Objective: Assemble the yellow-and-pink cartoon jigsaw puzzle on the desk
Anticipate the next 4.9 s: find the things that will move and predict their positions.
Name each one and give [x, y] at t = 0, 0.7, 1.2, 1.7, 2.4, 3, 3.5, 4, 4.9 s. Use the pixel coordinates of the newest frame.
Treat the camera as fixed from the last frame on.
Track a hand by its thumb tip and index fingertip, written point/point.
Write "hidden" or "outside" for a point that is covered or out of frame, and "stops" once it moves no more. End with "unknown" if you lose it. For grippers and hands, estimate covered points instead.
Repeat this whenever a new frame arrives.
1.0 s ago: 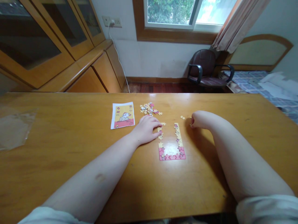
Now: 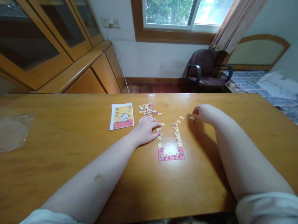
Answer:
yellow puzzle piece: [192, 118] [189, 119] [171, 123] stops
left hand: [161, 133]/[162, 128] [162, 131]/[164, 130] [178, 153]/[179, 136] [180, 158]/[181, 139] [179, 158]/[181, 138] [159, 127]/[159, 120] [159, 128]/[159, 124] [160, 130]/[162, 125] [160, 130]/[162, 126]
right hand: [197, 118]/[193, 116] [194, 123]/[192, 124] [172, 121]/[170, 122] [171, 122]/[170, 123] [170, 123]/[168, 125] [173, 124]/[173, 123] [173, 124]/[171, 125] [182, 116]/[181, 117] [181, 123]/[179, 122]

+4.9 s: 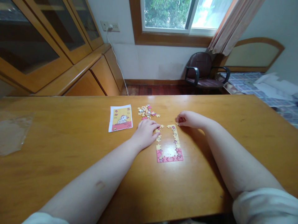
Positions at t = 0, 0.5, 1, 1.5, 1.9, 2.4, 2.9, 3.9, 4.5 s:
yellow puzzle piece: [177, 124] [177, 124] [165, 126] stops
right hand: [179, 125]/[178, 124] [179, 126]/[179, 124] [167, 126]/[166, 126] [166, 126]/[165, 126] [167, 127]/[166, 126] [166, 128]/[164, 126] [167, 126]/[166, 125] [167, 127]/[166, 128] [178, 117]/[180, 119]

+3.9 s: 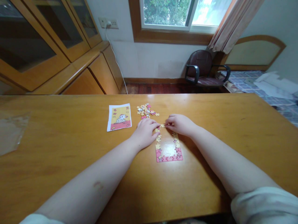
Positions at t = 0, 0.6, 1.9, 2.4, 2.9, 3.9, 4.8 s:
left hand: [159, 132]/[160, 127] [159, 132]/[160, 127] [158, 130]/[159, 126] [159, 133]/[160, 126] [158, 133]/[161, 124] [154, 146]/[170, 129] [155, 138]/[166, 127]
right hand: [167, 126]/[166, 127] [178, 116]/[180, 118] [179, 121]/[179, 121] [179, 121]/[179, 120] [180, 120]/[180, 117] [184, 117]/[183, 114] [182, 121]/[180, 120]

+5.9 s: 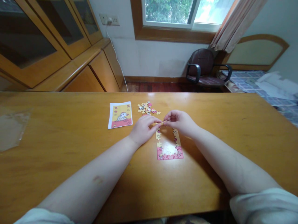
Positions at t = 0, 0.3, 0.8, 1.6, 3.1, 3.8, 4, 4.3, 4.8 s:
yellow puzzle piece: [163, 122] [162, 124] [162, 126] [159, 121] [160, 133] stops
left hand: [161, 125]/[161, 124] [161, 127]/[159, 127] [162, 130]/[164, 125] [159, 123]/[157, 120] [155, 130]/[162, 127] [156, 134]/[165, 128] [156, 135]/[165, 128] [156, 138]/[166, 128] [156, 140]/[166, 129]
right hand: [163, 125]/[166, 121] [161, 125]/[162, 122] [163, 130]/[165, 117] [164, 123]/[163, 123] [165, 139]/[164, 142] [165, 139]/[165, 141] [164, 138]/[165, 140] [164, 139]/[165, 141] [163, 139]/[163, 142]

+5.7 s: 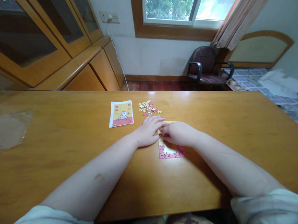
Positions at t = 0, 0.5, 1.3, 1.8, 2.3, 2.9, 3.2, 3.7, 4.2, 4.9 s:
partly assembled yellow-and-pink puzzle border: [171, 144] [171, 144] [171, 144] [171, 144] [171, 140] [169, 140] [169, 140] [169, 143] [169, 147] [168, 152]
left hand: [157, 134]/[166, 126] [163, 156]/[171, 124] [164, 152]/[167, 125] [162, 155]/[171, 136] [163, 152]/[166, 141] [160, 131]/[163, 124] [159, 130]/[162, 124] [157, 128]/[163, 125] [157, 129]/[163, 127] [158, 130]/[163, 131]
right hand: [165, 136]/[166, 139] [184, 144]/[173, 119] [181, 143]/[172, 123] [179, 132]/[184, 133] [176, 133]/[180, 135] [178, 122]/[178, 123] [177, 123]/[176, 124] [174, 122]/[170, 124] [172, 125]/[169, 127] [172, 127]/[170, 130]

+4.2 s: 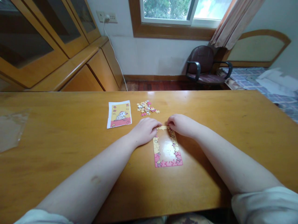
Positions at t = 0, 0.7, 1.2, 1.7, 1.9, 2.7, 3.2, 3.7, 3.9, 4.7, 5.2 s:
pink puzzle piece: hidden hidden hidden hidden hidden [153, 110] [158, 113] [155, 117] stops
yellow puzzle piece: hidden hidden hidden hidden hidden hidden hidden [155, 108] [155, 108] [163, 108] [163, 107]
left hand: [156, 129]/[161, 127] [156, 130]/[162, 131] [156, 130]/[162, 131] [146, 118]/[148, 117] [140, 112]/[137, 110] [147, 110]/[151, 109] [150, 112]/[156, 110] [149, 111]/[154, 109] [148, 111]/[152, 108] [156, 115]/[156, 109] [152, 112]/[149, 104]
right hand: [170, 125]/[168, 127] [171, 127]/[168, 130] [170, 127]/[169, 130] [168, 114]/[170, 118] [168, 115]/[169, 118] [167, 115]/[168, 118] [166, 115]/[165, 116] [161, 127]/[155, 118] [162, 122]/[157, 116] [162, 120]/[160, 112] [161, 123]/[157, 114]

